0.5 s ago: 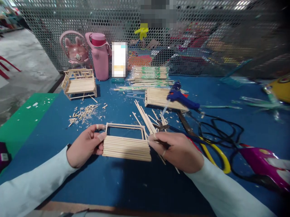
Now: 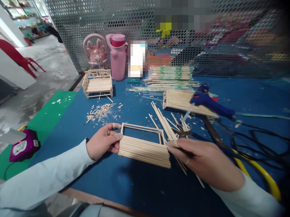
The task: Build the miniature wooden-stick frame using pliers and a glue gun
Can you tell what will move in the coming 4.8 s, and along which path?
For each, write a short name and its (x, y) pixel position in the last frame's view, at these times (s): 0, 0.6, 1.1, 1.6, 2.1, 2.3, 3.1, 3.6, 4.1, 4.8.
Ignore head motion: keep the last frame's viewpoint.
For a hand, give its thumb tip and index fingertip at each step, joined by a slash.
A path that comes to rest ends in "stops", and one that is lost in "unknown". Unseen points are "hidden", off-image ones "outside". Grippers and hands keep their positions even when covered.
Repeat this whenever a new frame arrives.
slatted wooden-stick frame, partly covered: (144, 146) (147, 147) (147, 147) (159, 164) stops
thin wooden stick: (149, 142) (150, 143) (150, 143) (149, 139) (163, 146) (165, 147) (162, 121) (183, 130) (167, 113) (168, 121)
blue-handled pliers: (190, 135) (190, 135) (190, 135) (190, 135) (190, 135) (190, 135) (240, 160) (221, 96) outside (186, 141)
left hand: (126, 134)/(122, 128) (130, 135)/(121, 128) (129, 135)/(122, 127) (135, 137)/(139, 124) (160, 149)/(153, 159) (160, 145)/(153, 156) (160, 123)/(156, 131) (179, 129)/(166, 143) (167, 118)/(163, 133) (166, 122)/(157, 140)
right hand: (172, 146)/(170, 152) (172, 146)/(171, 153) (171, 145)/(171, 152) (174, 144)/(170, 146) (174, 154)/(165, 152) (182, 153)/(172, 146) (251, 162)/(241, 162) (230, 123)/(228, 120) (222, 137)/(217, 94) (197, 160)/(172, 122)

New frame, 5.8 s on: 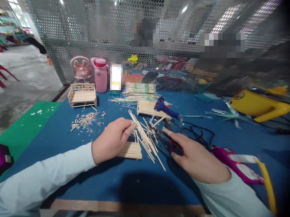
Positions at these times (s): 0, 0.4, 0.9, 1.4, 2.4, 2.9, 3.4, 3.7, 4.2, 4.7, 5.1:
slatted wooden-stick frame, partly covered: (130, 148) (130, 148) (130, 148) (130, 148) (130, 148) (121, 140) (122, 139) (123, 142) stops
thin wooden stick: (133, 125) (107, 129) (115, 135) (131, 129) (122, 140) (121, 142) (122, 142) (122, 144) (124, 141) stops
left hand: (134, 127)/(132, 136) (129, 133)/(140, 131) (150, 155)/(149, 156) (92, 114)/(92, 102) (106, 129)/(105, 127) (108, 130)/(106, 129) (111, 133)/(106, 130) (111, 134)/(105, 130) (113, 131)/(107, 128) (109, 128)/(107, 128) (110, 129)/(107, 128)
right hand: (173, 148)/(161, 127) (161, 148)/(164, 130) (146, 148)/(151, 161) (146, 132)/(140, 136) (136, 139)/(133, 143) (135, 139)/(132, 143) (137, 141)/(131, 143) (141, 154)/(138, 138) (141, 152)/(136, 139) stops

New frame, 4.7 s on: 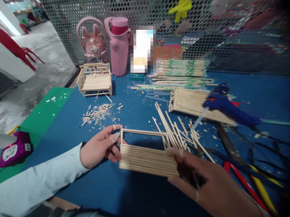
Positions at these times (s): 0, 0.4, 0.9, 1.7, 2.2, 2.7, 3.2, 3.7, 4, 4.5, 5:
thin wooden stick: (145, 148) (145, 149) (144, 149) (151, 149) (151, 149) (151, 149) (151, 149) (151, 149) (151, 148) (133, 134) (116, 121)
blue hot glue gun: (227, 106) (227, 106) (227, 106) (227, 106) (227, 106) (227, 106) (227, 106) (227, 106) (227, 106) (226, 104) (227, 119)
left hand: (125, 134)/(122, 128) (126, 137)/(122, 129) (120, 140)/(117, 122) (148, 177)/(155, 162) (147, 174)/(155, 161) (142, 169)/(153, 160) (139, 169)/(152, 161) (145, 173)/(155, 163) (152, 150)/(143, 153) (150, 148)/(145, 154) (116, 126)/(116, 135)
right hand: (170, 171)/(165, 152) (170, 171)/(165, 151) (171, 173)/(163, 150) (184, 171)/(173, 153) (170, 169)/(159, 150) (169, 166)/(157, 146) (170, 164)/(172, 140) (170, 170)/(161, 152) (167, 170)/(160, 150) (247, 115)/(241, 99) unknown

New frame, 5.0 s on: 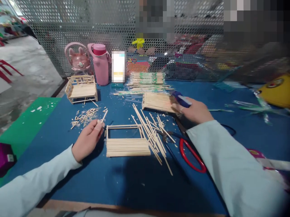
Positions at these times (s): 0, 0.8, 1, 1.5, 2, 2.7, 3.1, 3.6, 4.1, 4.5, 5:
thin wooden stick: (103, 119) (105, 130) (105, 130) (105, 130) (105, 130) (95, 118) (97, 118) (99, 118) (108, 124) (124, 137) (136, 143)
blue hot glue gun: (176, 109) (177, 128) (177, 128) (175, 128) (175, 128) (135, 124) (131, 127) (131, 126) (183, 99) (170, 99) (172, 101)
left hand: (103, 121)/(103, 129) (111, 137)/(110, 132) (111, 137)/(110, 132) (112, 137)/(110, 132) (112, 137)/(110, 132) (97, 122)/(99, 120) (98, 123)/(100, 120) (99, 123)/(103, 121) (104, 128)/(107, 125) (110, 139)/(119, 140) (122, 145)/(130, 136)

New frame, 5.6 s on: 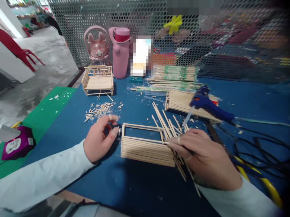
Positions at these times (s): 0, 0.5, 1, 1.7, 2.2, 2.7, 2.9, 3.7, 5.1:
slatted wooden-stick frame, partly covered: (146, 146) (146, 146) (146, 147) (147, 146) (147, 146) (147, 146) (147, 146) (150, 147) (152, 152)
thin wooden stick: (145, 140) (148, 142) (151, 143) (147, 141) (147, 141) (147, 141) (147, 141) (148, 142) (145, 140)
left hand: (116, 128)/(119, 121) (125, 144)/(132, 140) (125, 144)/(132, 140) (125, 149)/(123, 137) (124, 151)/(123, 137) (125, 147)/(122, 134) (124, 147)/(128, 134) (125, 151)/(131, 138) (129, 151)/(131, 140)
right hand: (171, 143)/(169, 148) (171, 145)/(169, 150) (174, 158)/(169, 144) (161, 164)/(159, 142) (164, 172)/(168, 128) (162, 163)/(162, 134) (162, 165)/(161, 135) (174, 151)/(169, 154) (163, 159)/(153, 148)

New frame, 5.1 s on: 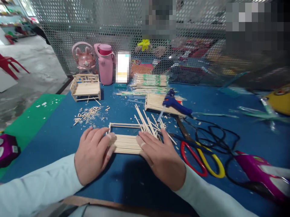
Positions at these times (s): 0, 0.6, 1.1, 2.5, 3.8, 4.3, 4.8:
thin wooden stick: hidden hidden (142, 122) (134, 134) stops
left hand: (113, 144)/(116, 135) (134, 153)/(134, 136) (111, 132)/(112, 124) (112, 128)/(111, 123) (114, 131)/(110, 124) (114, 133)/(110, 124) (113, 130)/(111, 124)
right hand: (142, 148)/(135, 141) (147, 146)/(141, 133) (151, 137)/(157, 143) (153, 134)/(151, 137) (149, 136)/(149, 140) stops

